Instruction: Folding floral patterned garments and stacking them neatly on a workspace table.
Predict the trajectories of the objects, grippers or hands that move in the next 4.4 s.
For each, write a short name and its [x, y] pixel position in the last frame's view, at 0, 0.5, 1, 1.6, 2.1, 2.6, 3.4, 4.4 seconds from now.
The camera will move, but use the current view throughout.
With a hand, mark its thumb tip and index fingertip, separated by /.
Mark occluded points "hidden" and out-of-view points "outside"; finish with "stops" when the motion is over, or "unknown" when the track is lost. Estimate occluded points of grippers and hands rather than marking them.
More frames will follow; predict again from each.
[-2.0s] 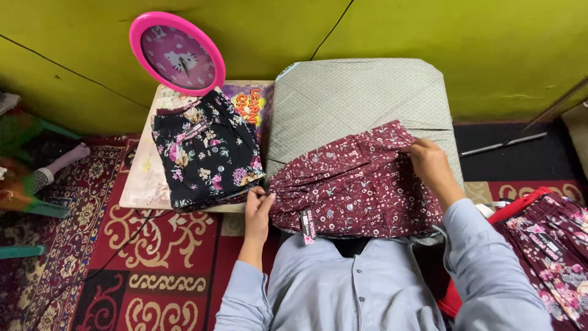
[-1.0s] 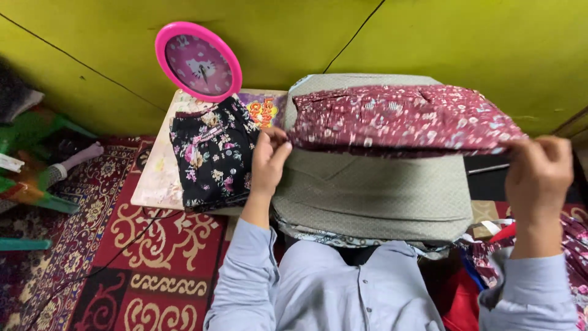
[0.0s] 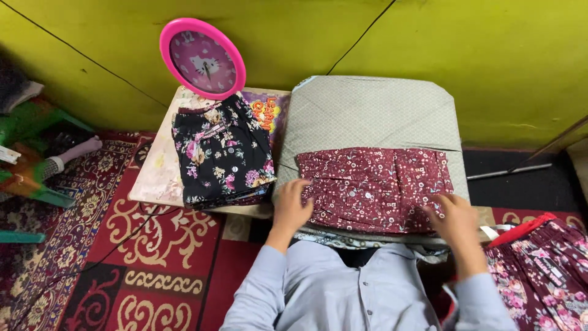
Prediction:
left hand: [312, 201]/[311, 186] [350, 207]/[337, 176] [347, 209]/[337, 176] [349, 206]/[336, 175] [347, 205]/[334, 172] [305, 186]/[293, 166] [337, 198]/[328, 175] [337, 196]/[328, 174]
right hand: [421, 209]/[431, 198] [382, 203]/[396, 178] [346, 192]/[354, 164] [363, 210]/[375, 179] [435, 235]/[430, 222] [355, 198]/[348, 195] [383, 195]/[400, 178] [375, 211]/[392, 187]

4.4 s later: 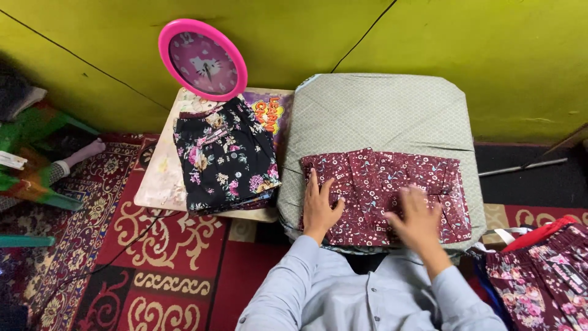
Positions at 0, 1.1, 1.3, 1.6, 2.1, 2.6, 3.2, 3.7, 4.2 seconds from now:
maroon small-floral shorts: [384, 198] [380, 199] [384, 199] [384, 200] [387, 199] [387, 198] [388, 199] [383, 199] [399, 194]
left hand: [341, 201]/[333, 179] [360, 214]/[343, 180] [359, 217]/[344, 182] [360, 217]/[344, 181] [360, 218]/[346, 183] [336, 246]/[335, 206] [320, 231]/[321, 220] [314, 219]/[319, 214] [315, 153]/[306, 135]
right hand: [381, 216]/[399, 190] [458, 195]/[458, 180] [354, 224]/[362, 195] [415, 205]/[437, 185] [380, 182]/[396, 160] [396, 245]/[407, 207] [413, 249]/[420, 218] [446, 235]/[442, 225] [484, 151]/[487, 150]

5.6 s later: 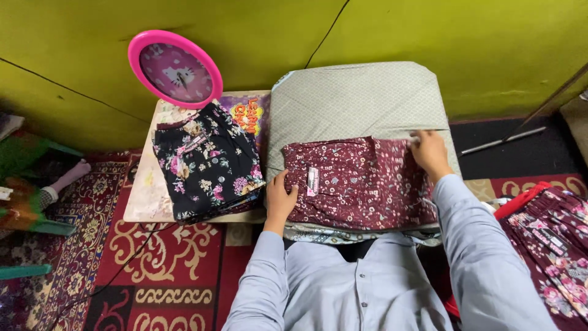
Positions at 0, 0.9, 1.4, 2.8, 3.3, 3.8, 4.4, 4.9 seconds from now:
maroon small-floral shorts: [358, 183] [355, 178] stops
left hand: [297, 188]/[288, 170] [319, 194]/[307, 170] [323, 198]/[307, 172] [302, 186]/[289, 164] [313, 194]/[294, 166] [313, 196]/[297, 167] [313, 195]/[297, 167] [331, 174]/[319, 143]
right hand: [409, 145]/[411, 137] [338, 190]/[343, 166] [392, 181]/[411, 164] [403, 178]/[399, 170] [337, 194]/[339, 170] [344, 179]/[353, 153] [360, 196]/[367, 174] [351, 187]/[348, 166]

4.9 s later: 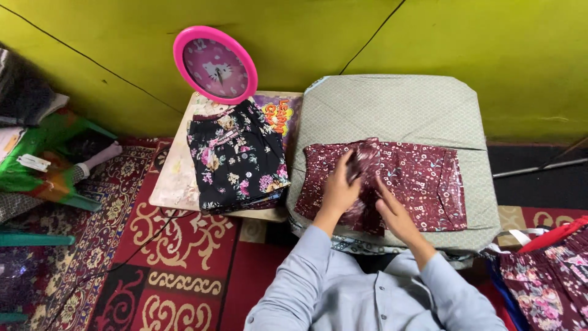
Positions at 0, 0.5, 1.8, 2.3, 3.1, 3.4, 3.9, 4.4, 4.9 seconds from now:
maroon small-floral shorts: [382, 187] [379, 189] [376, 184] [391, 174] [386, 202] stops
left hand: [360, 184]/[351, 151] [358, 205]/[349, 169] [331, 148]/[331, 146] [322, 200]/[334, 197] [362, 216]/[347, 186] [358, 217]/[347, 186] [360, 216]/[347, 186] [360, 215]/[347, 185] [310, 187]/[310, 171]
right hand: [380, 199]/[377, 177] [518, 201]/[499, 183] [437, 148]/[428, 139] [486, 215]/[467, 204] [408, 203]/[431, 184] [356, 207]/[369, 178] [391, 206]/[411, 179] [452, 249]/[441, 238] [346, 218]/[339, 211]

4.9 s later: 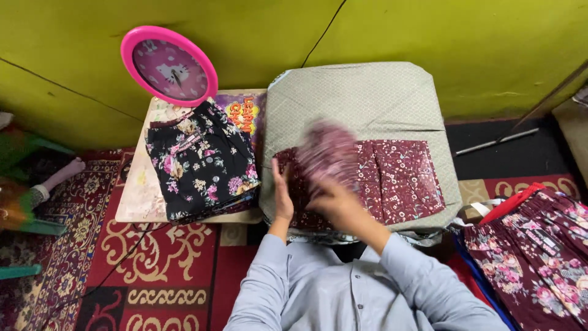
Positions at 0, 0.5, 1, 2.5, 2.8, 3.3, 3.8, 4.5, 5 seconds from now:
left hand: [284, 176]/[283, 160] [319, 193]/[301, 161] [317, 193]/[301, 162] [324, 199]/[303, 164] [331, 204]/[311, 169] [330, 203]/[311, 170] [330, 203]/[312, 170] [326, 209]/[309, 174] [318, 200]/[303, 172]
right hand: [322, 203]/[315, 197] [386, 186]/[399, 161] [364, 155]/[377, 132] [433, 189]/[431, 181] [413, 178]/[413, 167] [386, 182]/[409, 161] [358, 164]/[373, 140] [425, 211]/[446, 195] [427, 208]/[441, 196]

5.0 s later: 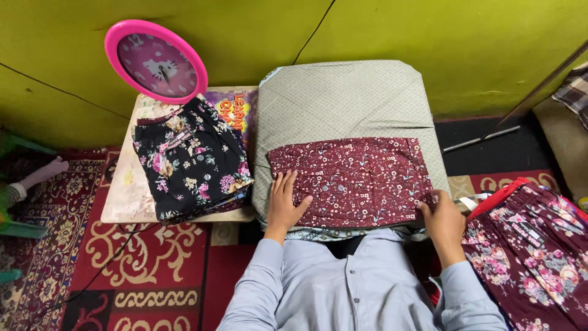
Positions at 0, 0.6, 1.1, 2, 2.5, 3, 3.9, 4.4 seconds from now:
maroon small-floral shorts: [351, 183] [352, 182] [352, 181] [339, 182] [322, 180] [312, 175] [325, 183] [348, 113]
left hand: [313, 199]/[297, 172] [323, 210]/[304, 174] [326, 210]/[315, 179] [324, 208]/[313, 179] [322, 195]/[309, 171] [363, 140]/[363, 131] [348, 124]/[342, 127] [291, 80]/[298, 92]
right hand: [418, 204]/[432, 193] [329, 195]/[343, 167] [329, 161]/[349, 140] [380, 184]/[385, 174] [330, 200]/[343, 172] [334, 204]/[344, 176] [344, 195]/[356, 171] [397, 115]/[388, 109]

